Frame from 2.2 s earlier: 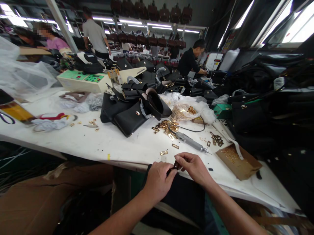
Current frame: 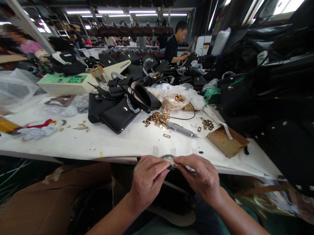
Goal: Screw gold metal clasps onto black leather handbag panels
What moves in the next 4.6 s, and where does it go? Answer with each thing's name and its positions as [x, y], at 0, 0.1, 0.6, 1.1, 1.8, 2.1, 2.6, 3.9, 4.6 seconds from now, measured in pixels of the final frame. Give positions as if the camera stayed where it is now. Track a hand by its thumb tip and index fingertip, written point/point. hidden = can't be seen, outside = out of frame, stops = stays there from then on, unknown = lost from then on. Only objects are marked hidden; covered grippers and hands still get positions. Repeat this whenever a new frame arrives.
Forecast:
black leather handbag: [171, 193] [170, 193] [165, 193] [164, 189] [165, 187] [165, 186] [166, 186] [169, 173] [170, 174]
gold rectangular clasp frame: [171, 161] [171, 165] [168, 165] [167, 162] [168, 155] [168, 154] [169, 154] [171, 141] [172, 143]
left hand: [166, 169]/[171, 166] [165, 170]/[171, 167] [162, 172]/[168, 170] [164, 165]/[169, 159] [165, 159]/[169, 155] [166, 158]/[170, 153] [167, 156]/[172, 153] [169, 146]/[170, 150] [169, 147]/[170, 152]
right hand: [180, 166]/[177, 163] [180, 169]/[177, 169] [178, 174]/[171, 176] [175, 165]/[169, 164] [172, 158]/[169, 156] [172, 157]/[168, 155] [174, 156]/[167, 152] [173, 139]/[172, 134] [176, 147]/[172, 138]

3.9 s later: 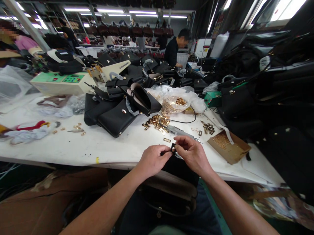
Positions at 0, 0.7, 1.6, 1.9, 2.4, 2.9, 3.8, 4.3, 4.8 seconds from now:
black leather handbag: [172, 183] [173, 184] [173, 187] [175, 187] [172, 189] stops
left hand: [171, 153]/[173, 157] [171, 154]/[172, 159] [171, 154]/[171, 160] [172, 156]/[172, 160] [172, 157]/[170, 161] [175, 156]/[171, 161] [175, 153]/[171, 161] [176, 156]/[172, 160] [177, 157]/[173, 161]
right hand: [176, 146]/[174, 140] [178, 155]/[174, 144] [179, 156]/[173, 149] [180, 157]/[173, 151] [179, 158]/[173, 153] [176, 152]/[175, 156] [177, 152]/[175, 155] [177, 151]/[177, 148] [179, 148]/[177, 147]

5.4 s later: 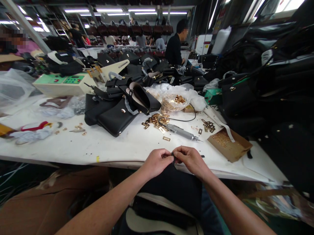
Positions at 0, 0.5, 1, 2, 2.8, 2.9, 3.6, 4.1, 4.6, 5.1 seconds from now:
black leather handbag: [168, 196] [169, 195] [169, 193] [168, 186] [169, 185] [169, 186] [173, 177] [172, 176] [171, 179] [171, 180]
gold rectangular clasp frame: [173, 156] [174, 157] [173, 155] [171, 151] [171, 149] [170, 150] stops
gold rectangular clasp plate: [166, 139] [166, 139] [166, 139] [166, 139] [166, 139] [166, 139] [166, 139] [166, 139] [164, 139] [163, 128]
gray electric screwdriver: [181, 133] [181, 133] [181, 133] [181, 133] [181, 133] [181, 133] [180, 130] [175, 128] [179, 133] [179, 133]
left hand: [173, 159]/[173, 161] [172, 156]/[173, 156] [172, 154]/[173, 154] [169, 159]/[169, 159] stops
right hand: [174, 152]/[172, 157] [176, 154]/[173, 156] [176, 152]/[172, 153] [174, 148]/[170, 148] [174, 154]/[170, 145] [174, 154]/[170, 144] [189, 137]/[188, 133] [178, 137]/[177, 132] [167, 140]/[167, 140] [161, 127]/[163, 131]

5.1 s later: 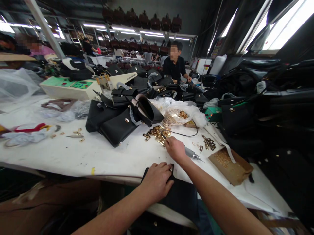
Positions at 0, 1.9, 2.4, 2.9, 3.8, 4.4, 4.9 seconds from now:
black leather handbag: [173, 202] [151, 175] [171, 208] stops
gold rectangular clasp plate: [166, 141] hidden [173, 167] [173, 166] hidden hidden [171, 168]
left hand: [174, 182]/[172, 177] [168, 180]/[171, 184] [171, 176]/[173, 175] [171, 177]/[172, 177] [176, 179]/[176, 176] unknown

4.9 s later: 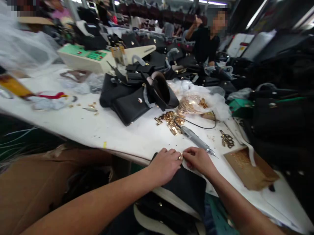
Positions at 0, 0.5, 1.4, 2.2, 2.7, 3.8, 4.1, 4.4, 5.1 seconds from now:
black leather handbag: [176, 196] [180, 188] [181, 188] [185, 178] [184, 176] [186, 178] [185, 179] [182, 186] [178, 196]
gray electric screwdriver: [196, 139] [196, 139] [196, 139] [196, 139] [194, 134] [245, 125] [247, 125] [240, 139] [218, 148]
left hand: [183, 168]/[183, 165] [181, 165]/[185, 159] [182, 165]/[185, 160] [177, 163]/[184, 161] [176, 166]/[183, 161] [180, 167]/[186, 159] [180, 166]/[185, 159] [185, 169]/[185, 162] [186, 168]/[185, 164]
right hand: [185, 154]/[185, 159] [186, 155]/[184, 157] [186, 154]/[184, 157] [187, 152]/[184, 150] [198, 141]/[198, 137] [233, 118]/[230, 125] [234, 118]/[232, 125] [232, 129]/[230, 136] [212, 138]/[209, 145]

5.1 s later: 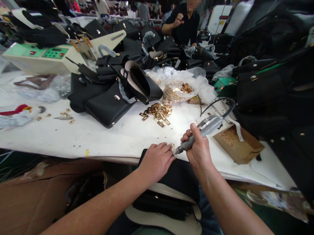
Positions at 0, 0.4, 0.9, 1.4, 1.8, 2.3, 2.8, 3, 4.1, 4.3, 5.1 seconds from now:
black leather handbag: [169, 188] [168, 188] [168, 188] [168, 188] [169, 187] [170, 187] [174, 177] [173, 175] [174, 172] [174, 172] [170, 188]
gray electric screwdriver: [200, 133] [200, 133] [200, 132] [204, 128] [196, 124] [185, 125] [172, 123] [186, 120] [227, 105] [225, 106] [199, 129]
right hand: [192, 124]/[192, 132] [191, 125]/[191, 133] [189, 126]/[190, 133] [192, 121]/[193, 129] [181, 122]/[182, 129] [170, 127]/[173, 136] [157, 131]/[166, 133] [170, 123]/[173, 129] [215, 100]/[214, 108] [214, 100]/[214, 108] [187, 126]/[186, 136]

